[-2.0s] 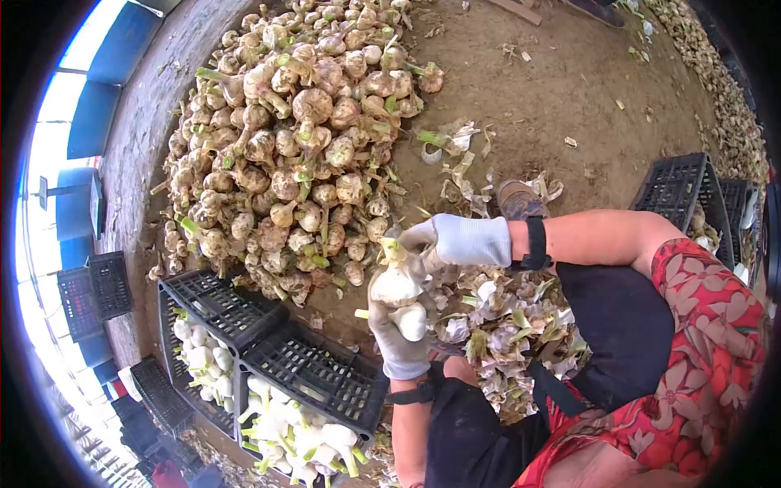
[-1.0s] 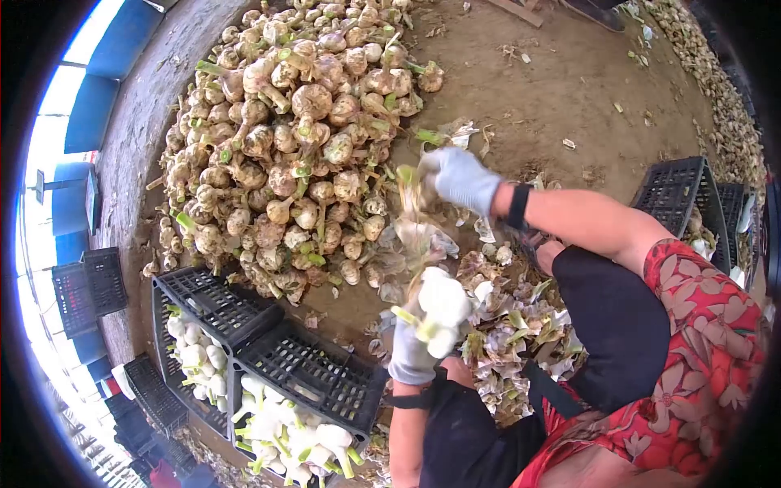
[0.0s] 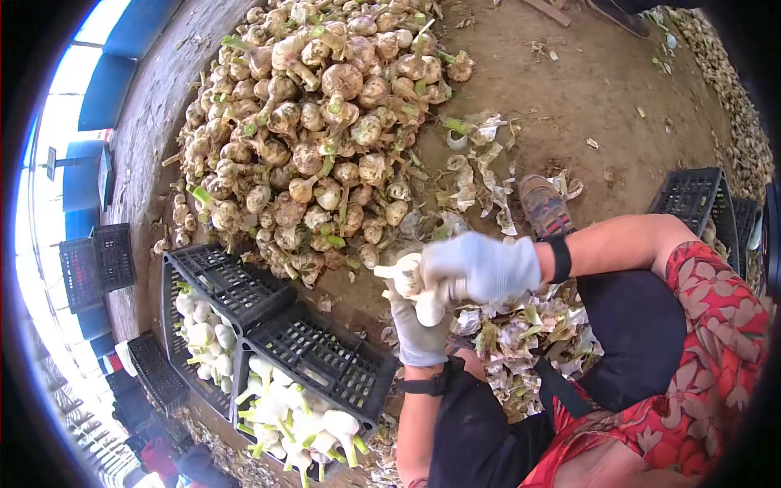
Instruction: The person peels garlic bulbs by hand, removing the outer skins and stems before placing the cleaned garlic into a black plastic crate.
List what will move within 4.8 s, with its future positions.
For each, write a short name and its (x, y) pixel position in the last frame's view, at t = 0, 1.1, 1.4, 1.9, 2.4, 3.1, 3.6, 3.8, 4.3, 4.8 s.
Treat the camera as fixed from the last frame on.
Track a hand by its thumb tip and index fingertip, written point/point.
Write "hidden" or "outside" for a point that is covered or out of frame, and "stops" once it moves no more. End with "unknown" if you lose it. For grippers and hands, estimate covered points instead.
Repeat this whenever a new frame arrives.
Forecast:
small garlic bulb with green stem: (428, 309) (262, 451) hidden hidden hidden hidden hidden hidden hidden hidden
large garlic bulb with green stem: (409, 276) (277, 422) hidden hidden hidden hidden hidden hidden hidden hidden
small garlic bulb with green stem: (394, 261) (394, 261) (394, 261) (393, 254) (421, 245) (414, 254) (421, 255) (425, 257) (413, 255) (423, 257)
left hand: (382, 279)/(411, 256) (253, 457)/(257, 446) (250, 438)/(229, 430) (413, 269)/(397, 260) (437, 253)/(412, 235) (425, 256)/(405, 244) (432, 255)/(404, 241) (443, 263)/(405, 247) (383, 257)/(420, 240) (386, 251)/(415, 242)
right hand: (443, 282)/(432, 276) (464, 258)/(450, 252) (461, 273)/(450, 262) (475, 262)/(463, 255) (411, 239)/(412, 231) (418, 245)/(417, 237) (438, 242)/(423, 234) (439, 242)/(438, 234) (445, 238)/(440, 228) (435, 265)/(424, 264)

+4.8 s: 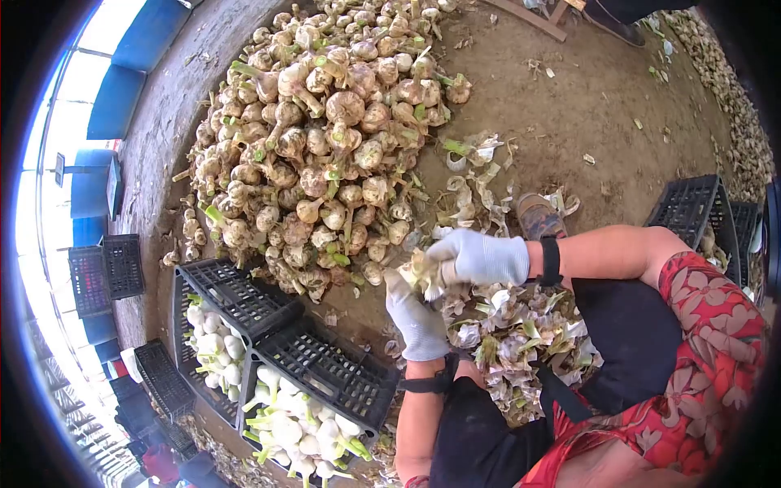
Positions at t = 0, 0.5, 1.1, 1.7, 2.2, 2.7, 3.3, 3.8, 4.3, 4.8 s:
small garlic bulb with green stem: (421, 276) (409, 276) (420, 268) (431, 283) (440, 281) (427, 281) (437, 286) (446, 282) (413, 279) (393, 310)
left hand: (386, 269)/(414, 261) (386, 276)/(393, 266) (400, 272)/(404, 260) (419, 280)/(421, 266) (417, 277)/(427, 266) (408, 278)/(418, 269) (415, 284)/(423, 270) (426, 280)/(435, 268) (391, 282)/(416, 261) (374, 301)/(378, 284)
right hand: (431, 283)/(422, 283) (443, 243)/(424, 217) (429, 253)/(421, 248) (450, 281)/(438, 257) (449, 259)/(446, 251) (450, 275)/(445, 266) (451, 252)/(444, 243) (450, 251)/(445, 244) (448, 305)/(441, 300) (458, 226)/(450, 209)

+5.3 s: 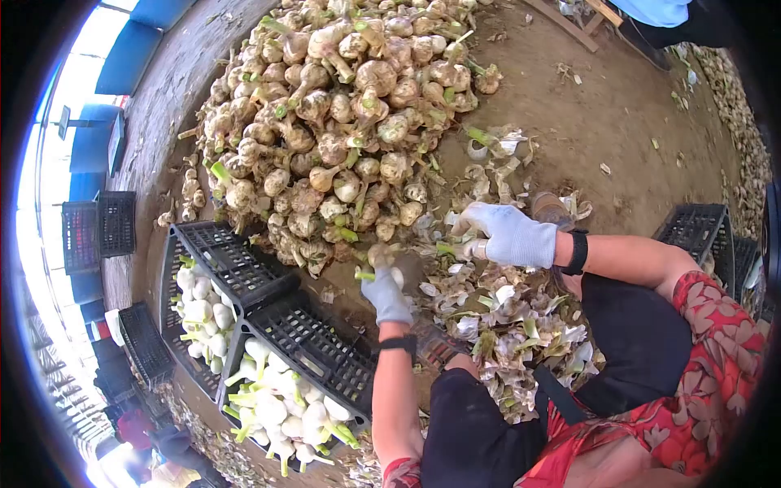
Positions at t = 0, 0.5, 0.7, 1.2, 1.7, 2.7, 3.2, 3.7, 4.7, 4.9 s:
small garlic bulb with green stem: (394, 278) (456, 285) (457, 288) (455, 289) (454, 296) (447, 303) (447, 289) (452, 287) (466, 305) (466, 308)
large garlic bulb with long stem: (381, 256) (450, 249) (448, 254) (443, 252) (446, 259) (441, 270) (427, 258) (441, 251) (457, 264) (459, 266)
left hand: (380, 253)/(383, 254) (465, 256)/(442, 234) (460, 257)/(436, 235) (449, 258)/(430, 237) (429, 272)/(446, 253) (412, 279)/(439, 260) (435, 263)/(410, 245) (435, 256)/(440, 243) (461, 281)/(452, 254) (468, 279)/(456, 255)
right hand: (470, 253)/(460, 230) (443, 234)/(446, 231) (445, 237)/(443, 237) (447, 231)/(438, 233) (451, 242)/(442, 241) (464, 226)/(449, 211) (452, 257)/(446, 242) (461, 249)/(452, 228) (476, 264)/(461, 247) (477, 267)/(468, 254)

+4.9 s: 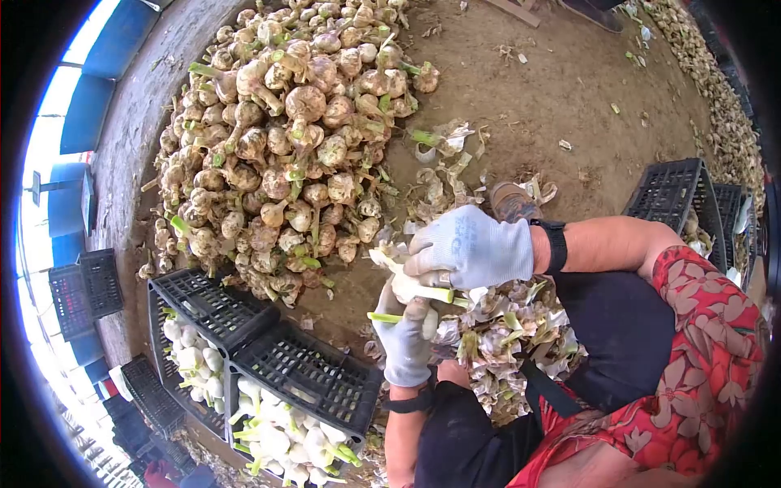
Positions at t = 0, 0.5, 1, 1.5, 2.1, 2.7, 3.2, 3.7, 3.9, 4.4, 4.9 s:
small garlic bulb with green stem: (427, 323) (443, 337) (423, 329) (425, 337) (404, 332) (405, 322) (387, 323) (407, 321) (407, 318) (405, 319) (413, 325)
large garlic bulb with long stem: (409, 285) (451, 299) (409, 292) (424, 307) (417, 276) (423, 274) (413, 277) (417, 272) (416, 274) (409, 273) (411, 266)
left hand: (421, 296)/(410, 271) (451, 314)/(449, 287) (402, 307)/(409, 281) (411, 320)/(413, 283) (402, 303)/(385, 287) (405, 291)/(402, 285) (378, 290)/(379, 288) (401, 293)/(397, 286) (398, 292)/(396, 287) (392, 291)/(393, 289) (397, 295)/(409, 292)
right hand: (428, 282)/(417, 271) (425, 262)/(412, 255) (442, 290)/(431, 262) (431, 225)/(421, 210) (431, 294)/(402, 262) (436, 289)/(407, 260) (438, 298)/(398, 265) (430, 287)/(404, 260) (429, 287)/(402, 261) (428, 295)/(391, 257) (424, 288)/(392, 254)

